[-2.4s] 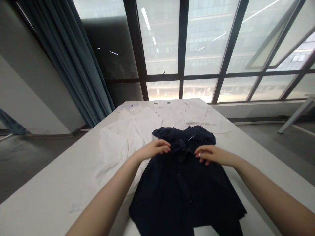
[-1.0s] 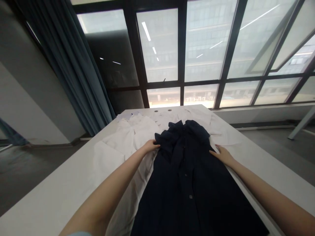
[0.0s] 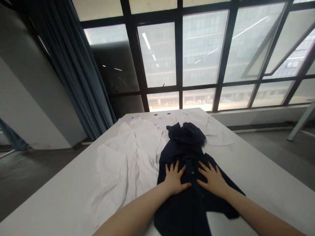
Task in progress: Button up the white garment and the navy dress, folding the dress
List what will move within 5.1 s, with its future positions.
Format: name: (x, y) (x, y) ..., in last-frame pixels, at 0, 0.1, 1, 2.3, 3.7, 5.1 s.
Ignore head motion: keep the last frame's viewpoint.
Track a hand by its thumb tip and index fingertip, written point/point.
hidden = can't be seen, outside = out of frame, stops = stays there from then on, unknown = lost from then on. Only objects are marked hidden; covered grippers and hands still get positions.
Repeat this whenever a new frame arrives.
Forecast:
navy button-up dress: (191, 174) (193, 173) (190, 173) (190, 183) (188, 182) (186, 163)
white long-sleeved shirt: (129, 161) (129, 161) (131, 161) (116, 171) (121, 172) (110, 168)
left hand: (192, 186)/(186, 165) (196, 180)/(188, 162) (144, 171)/(141, 160) (87, 213)/(90, 216) (96, 218)/(108, 195) (175, 139)/(173, 140)
right hand: (198, 182)/(196, 169) (201, 176)/(199, 165) (194, 181)/(191, 165) (201, 160)/(202, 153) (199, 161)/(199, 156) (195, 136)/(200, 129)

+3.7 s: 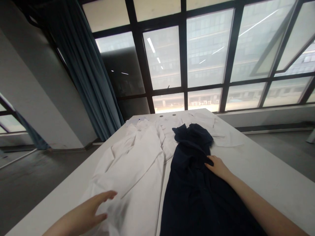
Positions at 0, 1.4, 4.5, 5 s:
navy button-up dress: (196, 182) (193, 164) (187, 170) (184, 177)
white long-sleeved shirt: (130, 170) (117, 166) stops
left hand: (112, 209)/(121, 190) (182, 140)/(180, 141) (149, 159)/(149, 155) (154, 198)/(159, 196)
right hand: (206, 161)/(206, 156) (202, 137)/(207, 130) unknown

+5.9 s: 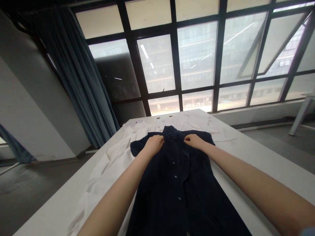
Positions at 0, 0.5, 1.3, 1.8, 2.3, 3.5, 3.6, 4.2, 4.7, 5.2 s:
navy button-up dress: (176, 180) (174, 164) (178, 185) (179, 190) (179, 191) (180, 194) stops
left hand: (164, 142)/(164, 143) (171, 138)/(170, 138) (173, 151)/(173, 150) (176, 163)/(175, 162) (176, 165)/(177, 164) (175, 164)/(177, 166) (175, 164)/(176, 165) (176, 163)/(173, 165) (176, 164)/(172, 166) (178, 166)/(177, 163)
right hand: (185, 142)/(184, 143) (173, 141)/(173, 139) (178, 150)/(176, 149) (180, 166)/(177, 164) (180, 166)/(178, 164) (178, 169)/(178, 166) (178, 169)/(178, 166) (179, 168)/(177, 165) stops

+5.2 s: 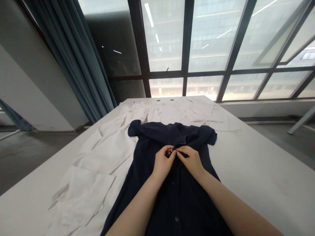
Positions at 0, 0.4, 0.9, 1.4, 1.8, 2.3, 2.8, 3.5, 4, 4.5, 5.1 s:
left hand: (175, 151)/(174, 148) (175, 152)/(173, 156) (174, 153)/(173, 153) (173, 152)/(170, 149) (172, 152)/(174, 150) (174, 153)/(175, 154) (172, 152)/(172, 156) (173, 152)/(172, 155) (175, 150)/(172, 152) (175, 152)/(173, 151) (175, 153)/(177, 153)
right hand: (178, 152)/(175, 151) (176, 155)/(173, 155) (176, 155)/(172, 153) (175, 154)/(173, 154) (176, 154)/(174, 153) (178, 154)/(176, 155) (175, 156)/(173, 158) (176, 156)/(173, 156) (178, 152)/(176, 151) (179, 154)/(176, 155) (177, 154)/(177, 154)

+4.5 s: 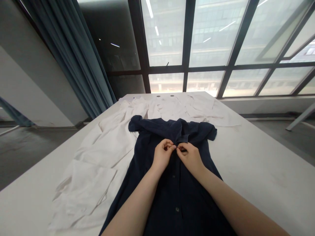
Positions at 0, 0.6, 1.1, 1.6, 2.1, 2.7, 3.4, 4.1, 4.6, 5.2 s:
navy button-up dress: (175, 176) (175, 177) (174, 177) (175, 177) (175, 177) (174, 177) (172, 146) (171, 151) stops
left hand: (176, 146)/(174, 145) (175, 147)/(177, 147) (175, 147)/(178, 146) (176, 145)/(176, 147) (176, 146)/(176, 146) (160, 138)/(159, 130) (164, 108)/(160, 97) (169, 122)/(168, 121) (170, 120)/(171, 120) (171, 122)/(172, 122)
right hand: (179, 148)/(177, 149) (178, 148)/(178, 148) (179, 148)/(178, 149) (179, 149)/(176, 152) (179, 145)/(179, 146) (187, 139)/(190, 134) (177, 107)/(179, 97) (173, 124)/(173, 122) (177, 121)/(174, 119) (176, 124)/(173, 122)

